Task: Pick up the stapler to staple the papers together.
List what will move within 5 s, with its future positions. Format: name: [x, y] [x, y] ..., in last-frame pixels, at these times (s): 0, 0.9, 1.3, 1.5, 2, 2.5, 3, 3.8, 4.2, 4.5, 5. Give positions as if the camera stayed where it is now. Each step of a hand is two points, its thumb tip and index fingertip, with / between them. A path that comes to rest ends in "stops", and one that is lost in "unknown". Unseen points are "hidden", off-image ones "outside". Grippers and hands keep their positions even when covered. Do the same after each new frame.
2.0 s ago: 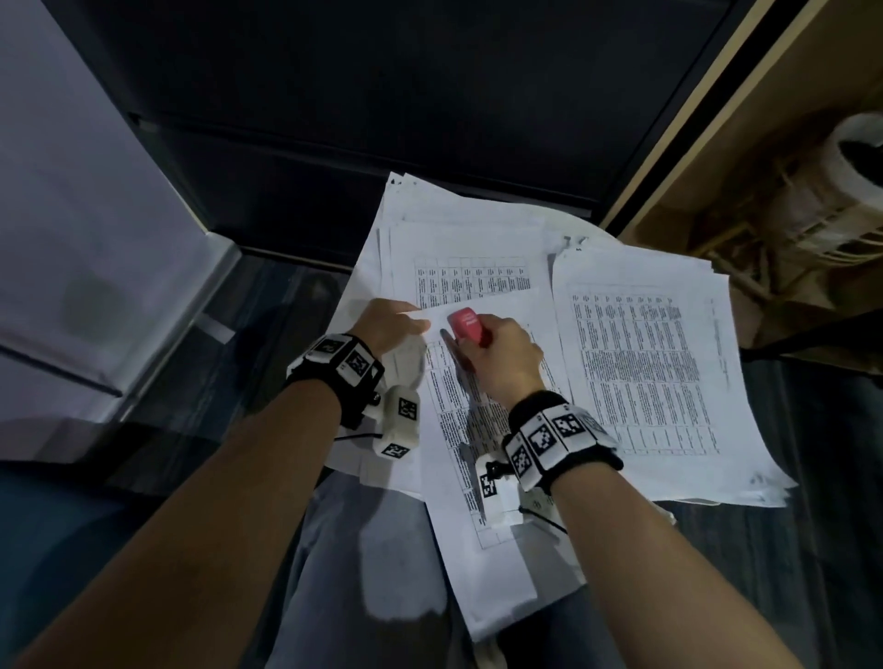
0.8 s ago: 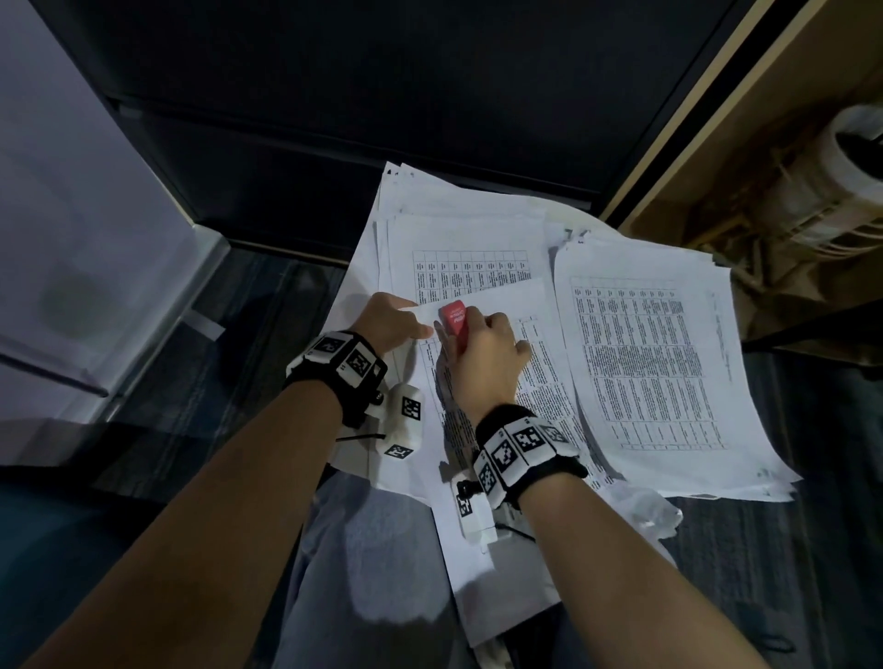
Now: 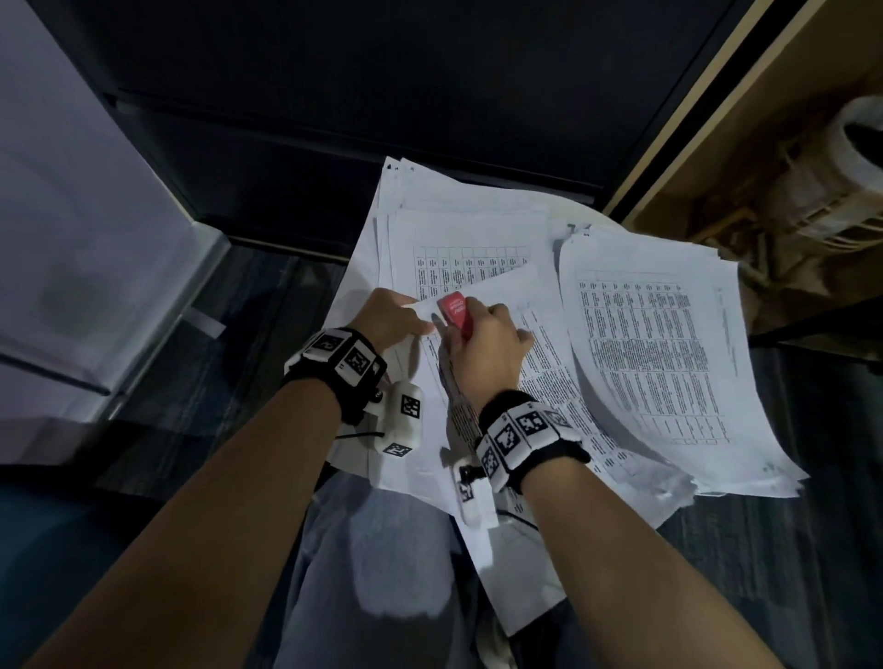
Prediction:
red stapler: [457, 314] [463, 281] [514, 312] [553, 299] [653, 366] [810, 331] [753, 329] [636, 346] stops
set of printed sheets: [535, 428] [530, 426] [452, 361] [451, 350] [440, 268] [623, 293] [657, 349] [693, 345] stops
set of printed sheets: [466, 257] [466, 257] [466, 257] [466, 257] [466, 257] [466, 257] [466, 257] [466, 257] [466, 257] [466, 257] [531, 330]
left hand: [430, 328]/[427, 323] [427, 323]/[419, 330] [396, 258]/[373, 259] [392, 319]/[377, 295] [367, 284]/[366, 280] [550, 270]/[556, 268] [587, 341]/[583, 297] [448, 307]/[407, 246] [450, 319]/[424, 212] [455, 320]/[430, 213] [458, 297]/[426, 228]
right hand: [451, 320]/[460, 309] [453, 284]/[448, 283] [502, 296]/[501, 281] [549, 280]/[550, 264] [650, 345]/[645, 353] [820, 304]/[814, 303] [750, 307]/[745, 302] [631, 347]/[643, 353] stops

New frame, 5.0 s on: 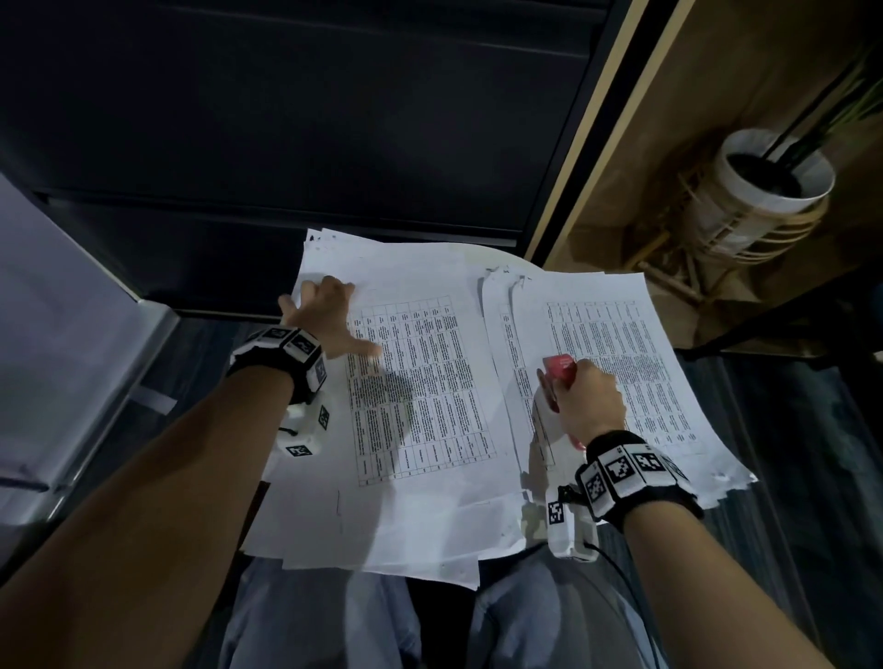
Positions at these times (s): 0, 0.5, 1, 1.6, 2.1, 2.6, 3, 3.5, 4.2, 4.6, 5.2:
red stapler: [559, 375] [560, 376] [563, 380] [554, 384] [423, 376] [394, 383] [388, 380] [385, 375] [437, 358] [497, 358] [703, 345]
set of printed sheets: [414, 389] [416, 391] [415, 478] [410, 483] [424, 516] [416, 517] [443, 503] [469, 487] [398, 483] [386, 420] [552, 371]
left hand: [385, 352]/[351, 289] [378, 311]/[370, 301] [388, 363]/[379, 353] [373, 342]/[361, 349] [373, 373]/[371, 373] [362, 395]/[365, 382] [355, 395]/[355, 382] [364, 390]/[362, 379] [342, 391]/[335, 386] [332, 396]/[322, 382] [474, 321]/[490, 304]
right hand: [554, 379]/[566, 382] [553, 382]/[565, 384] [552, 377]/[563, 386] [545, 369]/[552, 372] [413, 381]/[417, 375] [388, 388]/[397, 386] [380, 390]/[400, 382] [382, 385]/[396, 374] [425, 347]/[424, 340] [486, 339]/[489, 333] [705, 320]/[708, 315]

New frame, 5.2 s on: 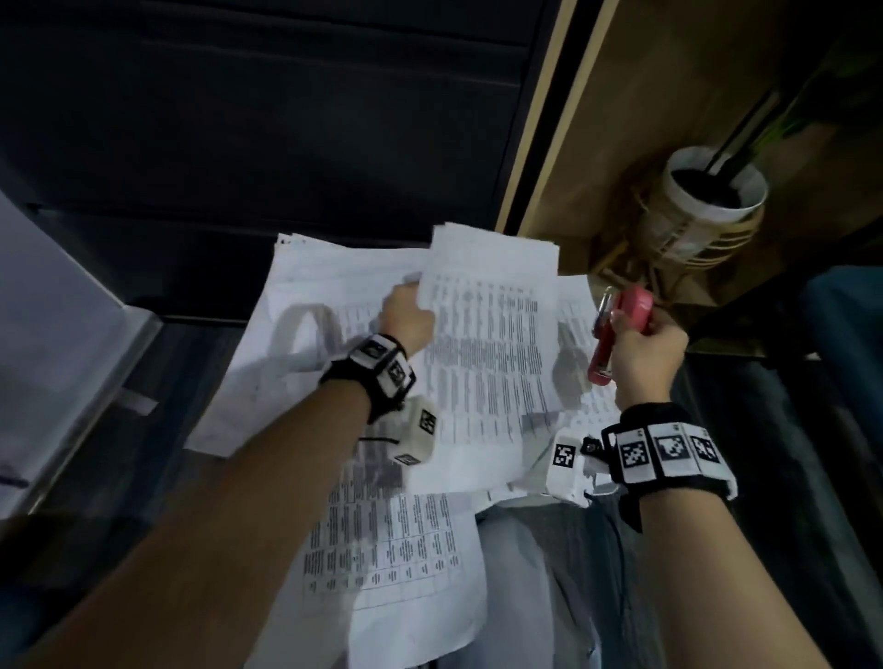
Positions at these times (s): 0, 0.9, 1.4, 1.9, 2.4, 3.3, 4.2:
red stapler: [617, 331] [489, 360] [490, 361] [501, 372] [433, 317] [390, 386] [384, 376]
set of printed sheets: [487, 356] [514, 371] stops
set of printed sheets: [386, 524] [376, 487] [357, 460] [400, 483] [405, 489] [385, 501] [395, 487]
left hand: [422, 313]/[437, 299] [346, 397]/[341, 365] [293, 345]/[292, 350] [349, 373]/[347, 367] [358, 382]/[347, 383] [357, 379]/[355, 369] [359, 381]/[354, 367]
right hand: [616, 309]/[622, 306] [484, 359]/[494, 363] [488, 363]/[498, 362] [498, 360]/[502, 362] [422, 300]/[422, 293] [382, 386]/[393, 389] [377, 380]/[391, 377]

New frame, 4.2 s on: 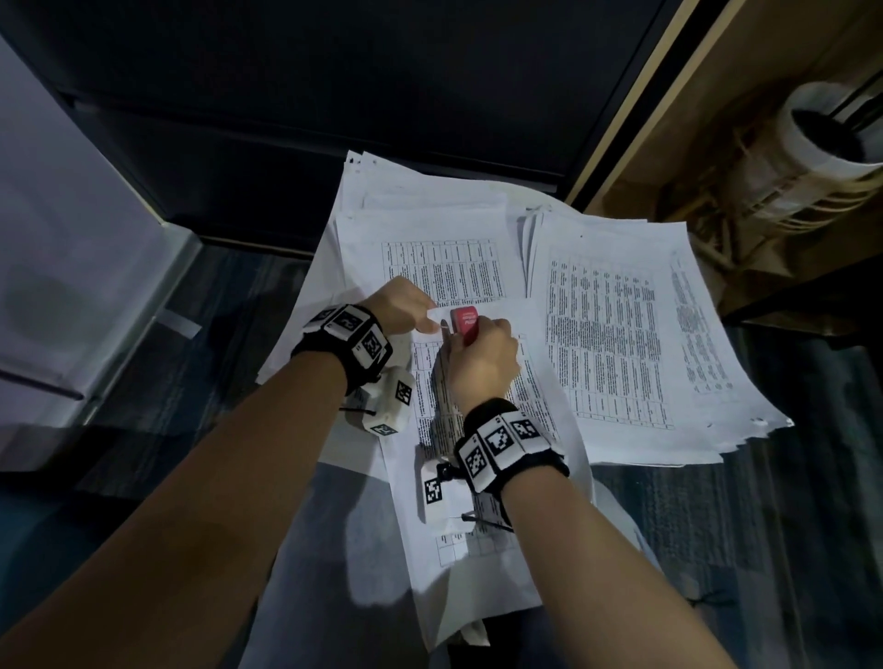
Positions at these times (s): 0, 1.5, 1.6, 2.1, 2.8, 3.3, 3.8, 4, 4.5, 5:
red stapler: [465, 326] [545, 294] [579, 288] [734, 290] [647, 314] [570, 314] stops
set of printed sheets: [490, 448] [455, 364] [464, 343] [472, 269] [644, 337] stops
set of printed sheets: [441, 268] [441, 268] [441, 268] [441, 268] [441, 268] [441, 268] [463, 338] [464, 339] [460, 334] [450, 342]
left hand: [437, 329]/[427, 311] [391, 285]/[375, 277] [396, 324]/[384, 314] [359, 246]/[365, 249] [494, 266]/[475, 227] [435, 297]/[408, 237] [413, 292]/[393, 227] [417, 290]/[382, 236] [381, 236]/[374, 225] [388, 297]/[363, 250]
right hand: [458, 329]/[471, 327] [548, 276]/[543, 272] [582, 268]/[577, 265] [744, 264]/[740, 265] [648, 296]/[640, 293] [567, 317]/[580, 322] stops

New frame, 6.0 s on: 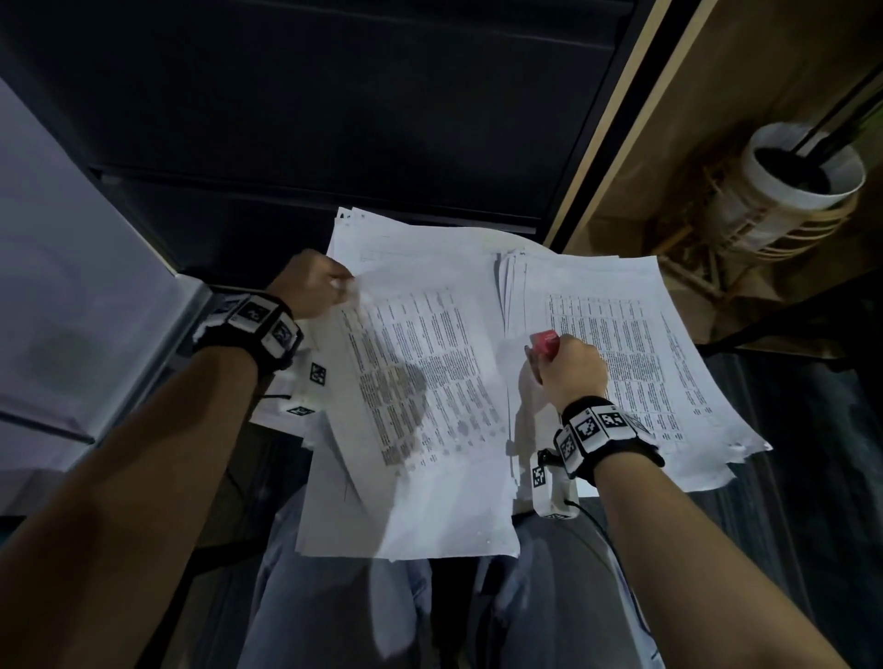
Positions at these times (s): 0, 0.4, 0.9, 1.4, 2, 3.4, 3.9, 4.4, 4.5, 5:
red stapler: [545, 348] [545, 348] [489, 344] [423, 358] [418, 354] [453, 320] [508, 340] [670, 322] [709, 317] [763, 331]
set of printed sheets: [421, 379] [428, 412] [461, 460] [458, 473] [479, 467] [444, 400] [418, 355] [439, 275] [496, 283] [532, 301]
left hand: [348, 293]/[351, 285] [363, 310]/[360, 306] [394, 357]/[389, 341] [392, 356]/[380, 356] [389, 363]/[384, 358] [378, 333]/[368, 330] [355, 316]/[342, 314] [371, 274]/[371, 273] [423, 270]/[422, 270] [464, 277]/[468, 267]
right hand: [542, 350]/[557, 357] [545, 352]/[556, 358] [479, 332]/[479, 321] [416, 364]/[425, 362] [413, 358]/[425, 356] [441, 318]/[443, 319] [508, 325]/[503, 323] [675, 302]/[675, 300] [715, 294]/[713, 289] [770, 306]/[785, 299]

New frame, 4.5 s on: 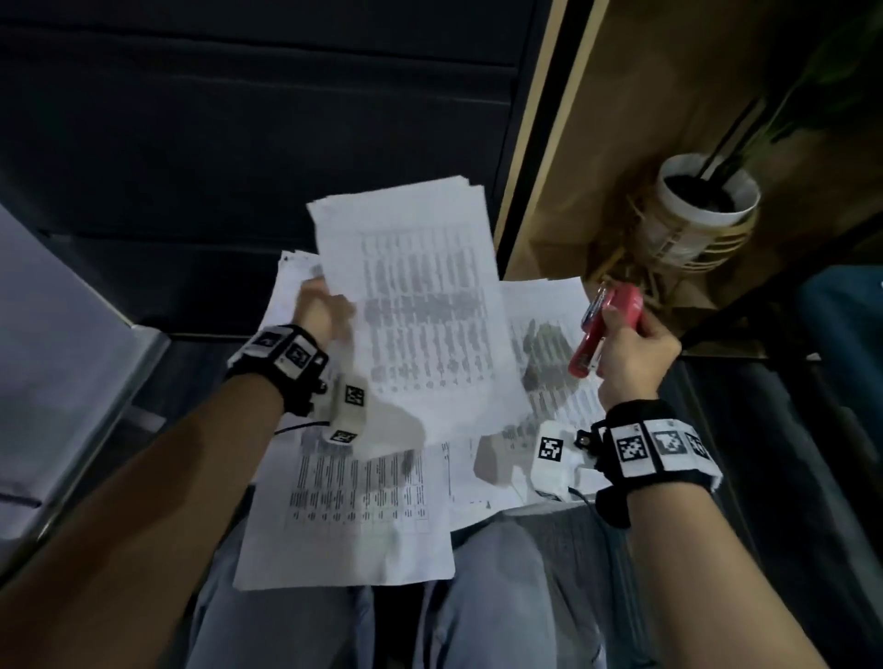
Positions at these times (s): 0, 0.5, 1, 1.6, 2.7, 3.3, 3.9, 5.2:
red stapler: [606, 327] [650, 336] [605, 326] [584, 347] [480, 369] [342, 403] [339, 402] [324, 390]
set of printed sheets: [421, 310] [458, 324] [383, 193] [528, 373] [538, 371] stops
set of printed sheets: [359, 486] [359, 486] [359, 486] [359, 486] [368, 509] [363, 517] [368, 525] [381, 519]
left hand: [354, 304]/[350, 304] [394, 307]/[396, 298] [303, 201]/[312, 184] [462, 346]/[459, 331] [318, 395]/[318, 387] [304, 404]/[301, 400] [312, 402]/[307, 391] [304, 404]/[310, 393]
right hand: [606, 307]/[607, 302] [652, 313]/[662, 306] [607, 305]/[617, 297] [580, 330]/[579, 327] [467, 352]/[470, 356] [336, 396]/[335, 398] [332, 406]/[340, 406] [314, 398]/[339, 391]

